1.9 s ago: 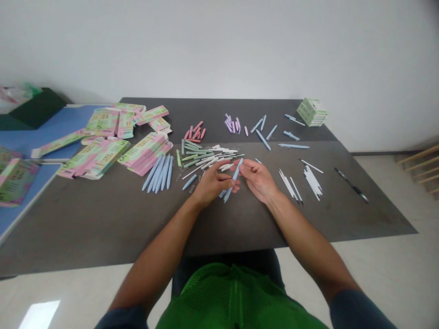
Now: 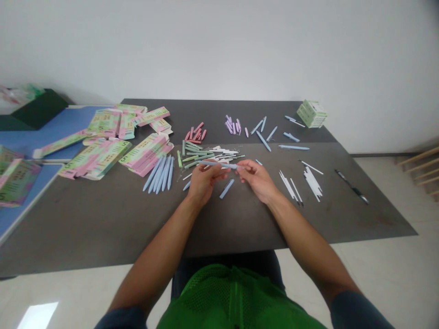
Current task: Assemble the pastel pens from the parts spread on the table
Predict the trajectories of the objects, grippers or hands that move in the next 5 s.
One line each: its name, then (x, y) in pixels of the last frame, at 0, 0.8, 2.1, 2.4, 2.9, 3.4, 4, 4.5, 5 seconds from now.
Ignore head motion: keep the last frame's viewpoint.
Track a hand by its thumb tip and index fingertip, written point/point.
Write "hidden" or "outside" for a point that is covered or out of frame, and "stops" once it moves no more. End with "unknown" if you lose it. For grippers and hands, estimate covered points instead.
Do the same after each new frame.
light blue pen: (226, 166) (238, 181) (230, 166) (215, 161) (170, 165) (169, 169) (169, 171) stops
light blue lower pen barrel: (227, 188) (227, 188) (227, 188) (227, 188) (227, 188) (227, 188) (227, 188) (237, 181) (246, 165)
left hand: (222, 165)/(218, 164) (241, 188)/(241, 183) (231, 181)/(231, 176) (212, 175)/(214, 168) (167, 178)/(169, 171) (157, 178)/(160, 176) (181, 172)/(184, 170) (228, 181)/(228, 182) (242, 167)/(241, 166)
right hand: (237, 169)/(237, 168) (242, 162)/(242, 157) (237, 165)/(236, 160) (221, 173)/(213, 169) (184, 186)/(178, 180) (169, 187)/(168, 182) (199, 178)/(192, 174) (238, 175)/(232, 175) (252, 167)/(246, 167)

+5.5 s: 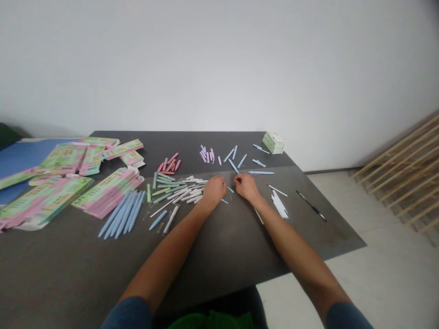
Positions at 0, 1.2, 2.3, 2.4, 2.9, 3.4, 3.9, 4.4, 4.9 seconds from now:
light blue lower pen barrel: hidden (217, 190) (207, 201) (207, 204) (207, 206) (206, 205) (200, 212) stops
light blue upper pen barrel with clip: (259, 164) (254, 160) (220, 200) (215, 206) (210, 217) (200, 218) stops
thin light blue pen plunger: (230, 189) (230, 189) (230, 189) (230, 189) (230, 189) (231, 189) (215, 196) (204, 203) (202, 205)
left hand: (224, 183)/(224, 185) (222, 174)/(223, 176) (203, 208)/(206, 205) (201, 212)/(204, 210) (205, 214)/(209, 208) (203, 209)/(206, 208) (204, 209)/(208, 208) (199, 204)/(200, 206) (180, 208)/(182, 211)
right hand: (237, 181)/(234, 182) (256, 163)/(253, 161) (222, 194)/(217, 195) (220, 200)/(213, 200) (220, 211)/(215, 208) (232, 190)/(232, 190) (216, 198)/(214, 199) (204, 207)/(203, 201) (203, 207)/(200, 208)

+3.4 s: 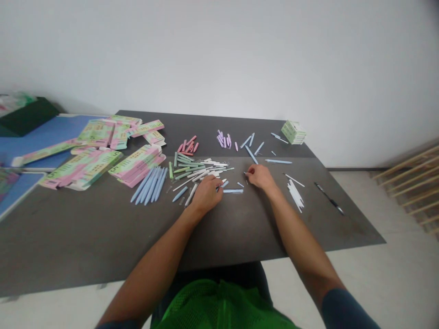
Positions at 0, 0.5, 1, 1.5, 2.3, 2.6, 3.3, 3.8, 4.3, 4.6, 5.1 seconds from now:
thin light blue pen plunger: (246, 174) (232, 178) (222, 182) (220, 184) (220, 184) (219, 185) (223, 177) (222, 179) stops
left hand: (220, 188)/(223, 188) (222, 188)/(225, 188) (218, 182)/(219, 185) (201, 184)/(202, 187) (182, 198)/(183, 195) (190, 197)/(191, 193) (218, 178)/(216, 177) (220, 180)/(219, 178) (220, 181)/(219, 177) (220, 180)/(219, 178) (206, 179)/(206, 182)
right hand: (248, 175)/(248, 174) (234, 179)/(231, 180) (223, 185)/(221, 180) (222, 185)/(219, 186) (220, 187)/(218, 187) (220, 188)/(217, 188) (228, 179)/(226, 177) (224, 181)/(224, 178) (223, 180)/(223, 180) (223, 181)/(224, 180) (223, 183)/(222, 185)

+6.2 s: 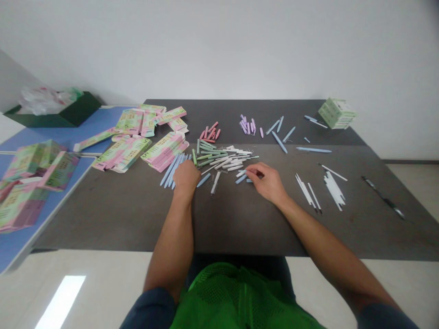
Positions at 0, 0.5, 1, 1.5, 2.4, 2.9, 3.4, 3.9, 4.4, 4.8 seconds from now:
thin light blue pen plunger: (246, 170) (246, 166) (248, 166) (247, 166) (247, 167) (245, 171) (244, 171) (247, 170) (266, 163) (263, 165)
left hand: (194, 173)/(193, 169) (238, 171)/(240, 166) (240, 169)/(240, 162) (241, 167)/(239, 162) (245, 170)/(242, 165) (234, 173)/(239, 169) (206, 166)/(210, 165) (197, 169)/(199, 167) (211, 159)/(213, 158) (223, 160)/(225, 159)
right hand: (247, 173)/(245, 172) (252, 169)/(249, 167) (254, 169)/(250, 167) (253, 170)/(250, 168) (250, 170)/(246, 169) (248, 175)/(245, 174) (247, 175)/(244, 175) (250, 174)/(246, 174) (266, 166)/(264, 167) (302, 139)/(300, 139)

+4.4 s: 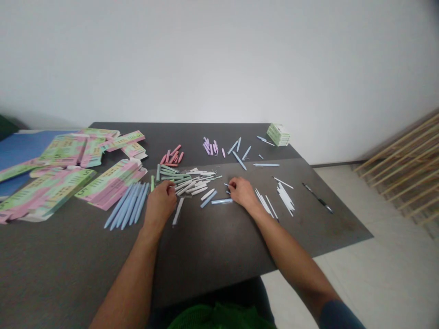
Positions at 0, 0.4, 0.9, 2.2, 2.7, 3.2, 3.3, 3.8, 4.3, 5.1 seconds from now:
light blue upper pen barrel with clip: (222, 201) (222, 201) (222, 201) (222, 201) (222, 201) (222, 201) (222, 201) (222, 201) (222, 201) (221, 191)
small light blue pen button: (261, 156) (259, 156) (258, 156) (209, 188) (205, 191) (202, 193) (202, 193) (204, 195) (200, 192) (201, 190)
left hand: (171, 188)/(176, 186) (184, 188)/(188, 186) (193, 191)/(193, 189) (202, 194)/(201, 192) (202, 195)/(200, 191) (202, 195)/(200, 192) (202, 195)/(201, 192) (207, 199)/(209, 195) (203, 196)/(202, 187) (203, 194)/(205, 188)
right hand: (230, 187)/(229, 188) (257, 158)/(256, 158) (259, 158)/(259, 157) (211, 190)/(212, 188) (208, 193)/(207, 191) (206, 195)/(205, 193) (206, 195)/(205, 194) (207, 196)/(204, 195) (225, 197)/(222, 196) (218, 195)/(217, 190)

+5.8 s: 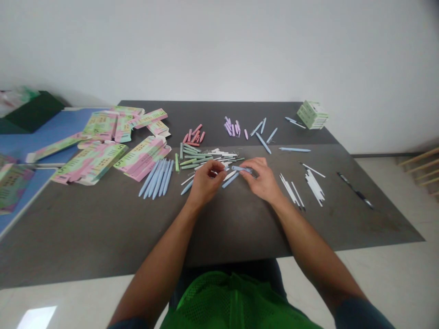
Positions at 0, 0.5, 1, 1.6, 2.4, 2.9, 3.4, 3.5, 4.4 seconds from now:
light blue upper pen barrel with clip: (242, 169) (240, 168) (231, 175) (231, 176) (240, 170) (246, 167) (244, 183) (243, 185) (247, 184)
left hand: (226, 173)/(224, 170) (225, 172)/(225, 168) (221, 165)/(222, 160) (228, 170)/(229, 168) (226, 175)/(227, 157) (225, 173)/(229, 162) (218, 173)/(223, 172) (219, 174)/(224, 173) (221, 178)/(225, 177)
right hand: (241, 171)/(239, 169) (242, 171)/(239, 168) (233, 179)/(231, 176) (229, 181)/(230, 179) (244, 168)/(242, 159) (246, 169)/(246, 155) (246, 184)/(242, 184) (246, 185)/(242, 186) (282, 177)/(278, 177)

